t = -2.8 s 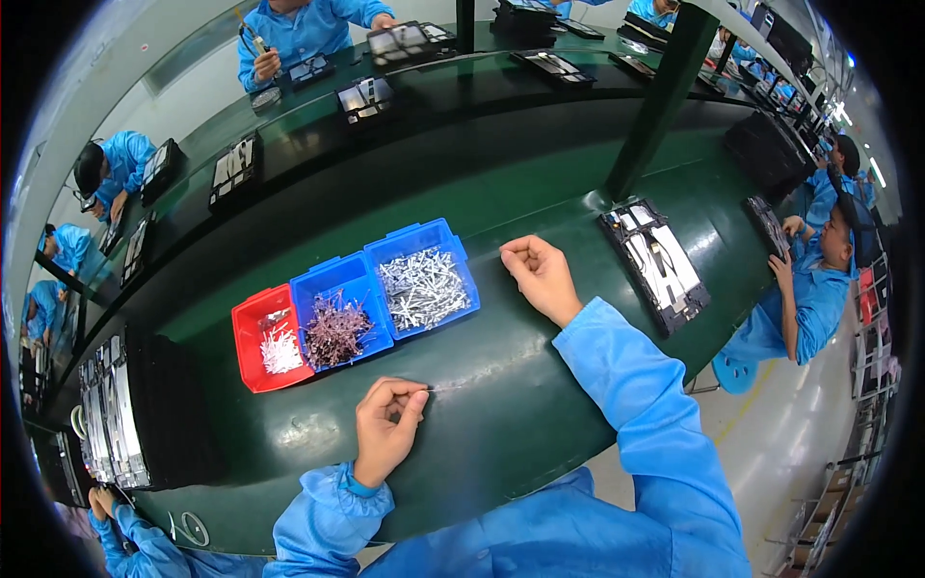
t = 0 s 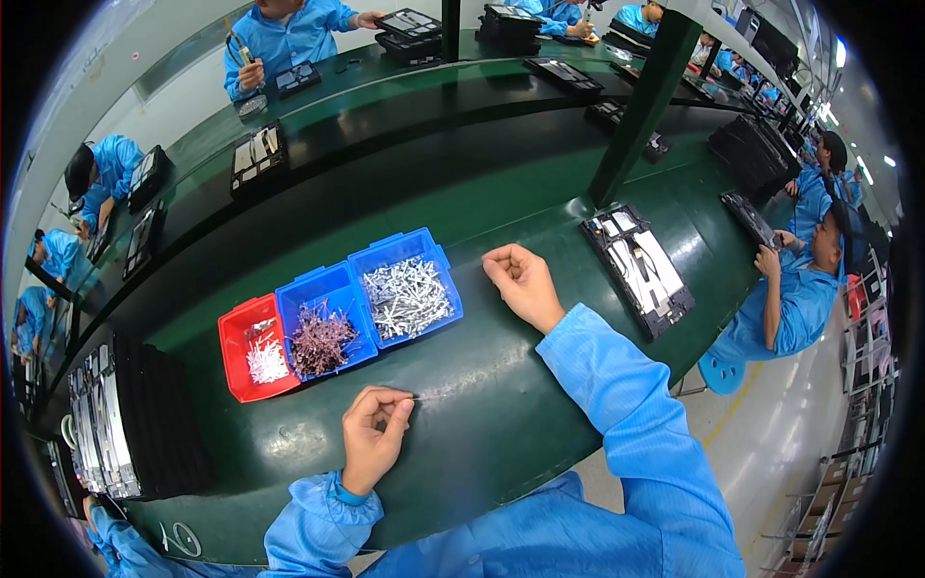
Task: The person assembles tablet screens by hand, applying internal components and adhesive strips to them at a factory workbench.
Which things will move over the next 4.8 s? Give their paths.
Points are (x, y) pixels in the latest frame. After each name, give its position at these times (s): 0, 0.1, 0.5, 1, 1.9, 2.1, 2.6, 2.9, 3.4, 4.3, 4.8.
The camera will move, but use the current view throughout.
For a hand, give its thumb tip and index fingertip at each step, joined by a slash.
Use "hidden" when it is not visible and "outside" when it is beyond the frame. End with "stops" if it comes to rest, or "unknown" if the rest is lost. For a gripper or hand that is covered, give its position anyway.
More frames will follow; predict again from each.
tablet screen assembly on black foam tray: (620, 126) (620, 126) (620, 126) (620, 126) (620, 126) (620, 126) (620, 126) (620, 126) (620, 126) (542, 135) (512, 256)
thin pinkish wire component: hidden (426, 397) (427, 398) (428, 397) (429, 397) (429, 397) (430, 398) (434, 400) (437, 401) (445, 398) (437, 396)
right hand: (488, 262)/(488, 260) (487, 262)/(487, 260) (487, 262)/(487, 260) (487, 262)/(488, 261) (487, 262)/(488, 260) (486, 262)/(488, 259) (490, 265)/(489, 260) (519, 230)/(523, 216) (556, 163)/(599, 163) (549, 150)/(545, 161) (549, 290)/(523, 315)

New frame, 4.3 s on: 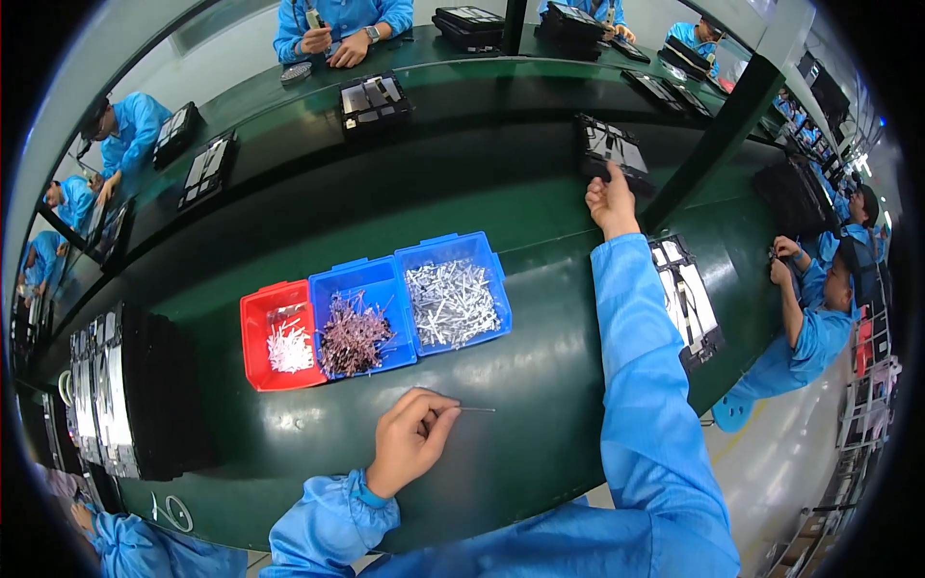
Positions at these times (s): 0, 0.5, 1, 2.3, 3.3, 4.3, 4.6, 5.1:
tablet screen assembly on black foam tray: (613, 153) (575, 278) (481, 477) stops
thin pinkish wire component: (476, 409) (468, 406) (494, 419) (454, 478) (424, 461) hidden hidden hidden
left hand: (451, 411)/(450, 406) (442, 410)/(441, 406) (473, 418)/(473, 412) (427, 479)/(422, 474) (407, 464)/(407, 458) stops
right hand: (604, 163)/(596, 173) (593, 310)/(561, 331) (591, 507)/(566, 509) (472, 487)/(463, 454) (443, 463)/(436, 457) (439, 468)/(439, 462) stops

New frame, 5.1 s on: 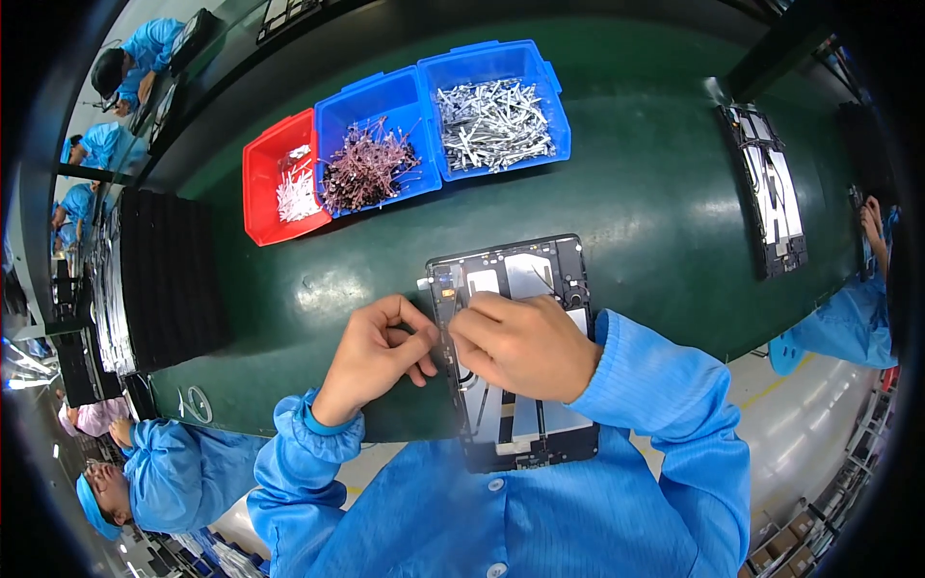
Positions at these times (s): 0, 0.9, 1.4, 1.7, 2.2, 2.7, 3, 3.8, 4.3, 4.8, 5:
silver-white flex strip: hidden hidden hidden hidden hidden (474, 254) (450, 271) (517, 180) (565, 164) (504, 277) (474, 310)
small white strip: hidden hidden hidden hidden hidden hidden hidden (490, 229) (487, 222) (341, 290) (341, 291)
left hand: (431, 335)/(427, 333) (447, 329)/(437, 321) (447, 321)/(437, 322) (442, 309)/(435, 311) (433, 289)/(427, 274) (438, 282)/(432, 264) (436, 290)/(432, 283) (443, 269)/(439, 264) (467, 230)/(435, 237) (331, 295)/(329, 295) (421, 311)/(431, 302)
right hand: (463, 342)/(469, 336) (478, 333)/(483, 327) (491, 158)/(504, 153) (500, 148)/(508, 149) (512, 171)/(521, 167) (489, 264)/(493, 257) (458, 279)/(463, 265) (526, 161)/(521, 168) (577, 157)/(573, 160) (510, 278)/(512, 275) (491, 317)/(496, 313)

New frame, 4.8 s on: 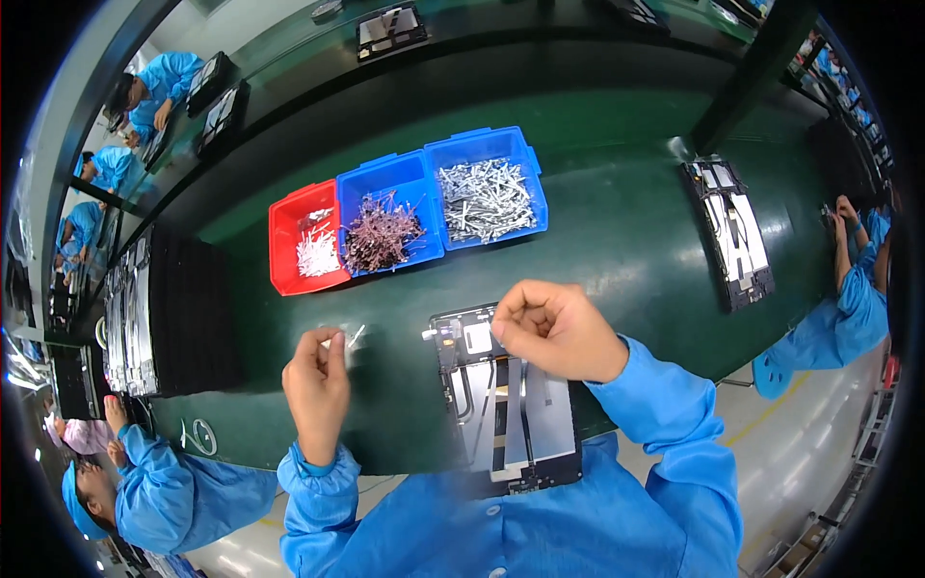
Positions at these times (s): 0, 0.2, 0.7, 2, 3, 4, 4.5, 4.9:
tablet screen assembly on black foam tray: (507, 399) (507, 399) (507, 399) (421, 345) (427, 337) (432, 349) (442, 344) (451, 348)
silver-white flex strip: (494, 327) (470, 353) (464, 371) (589, 352) (465, 447) (474, 448) (481, 444) (491, 443)
left hand: (347, 341)/(344, 341) (428, 354)/(435, 347) (430, 342)/(437, 347) (453, 405)/(450, 406) (461, 380)/(455, 373) (472, 391)/(461, 389) (472, 389)/(458, 371) (470, 384)/(443, 342)
right hand: (499, 327)/(501, 325) (483, 359)/(488, 356) (483, 381)/(482, 377) (592, 357)/(597, 349) (477, 443)/(483, 439) (477, 447)/(490, 442) (484, 446)/(499, 442) (490, 423)/(488, 405)

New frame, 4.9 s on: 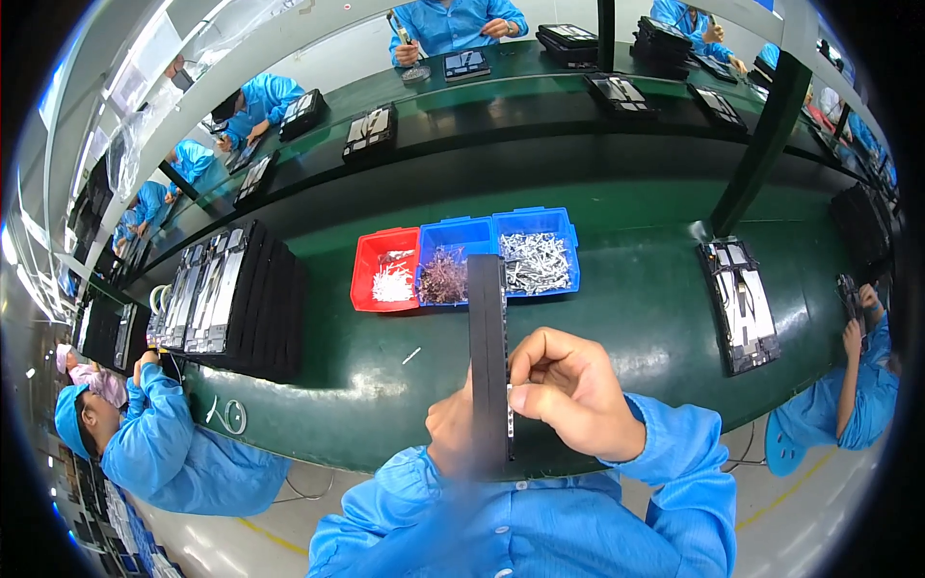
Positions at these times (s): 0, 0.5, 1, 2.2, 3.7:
tablet screen assembly on black foam tray: (490, 364) (496, 366) (496, 367) (477, 348) (749, 303)
left hand: (499, 399)/(485, 354) (505, 399)/(487, 358) (506, 396)/(483, 359) (492, 402)/(485, 384) (517, 411)/(521, 394)
right hand: (512, 395)/(513, 383) (517, 411)/(517, 371) (517, 408)/(513, 362) (518, 421)/(517, 346) (781, 310)/(777, 298)

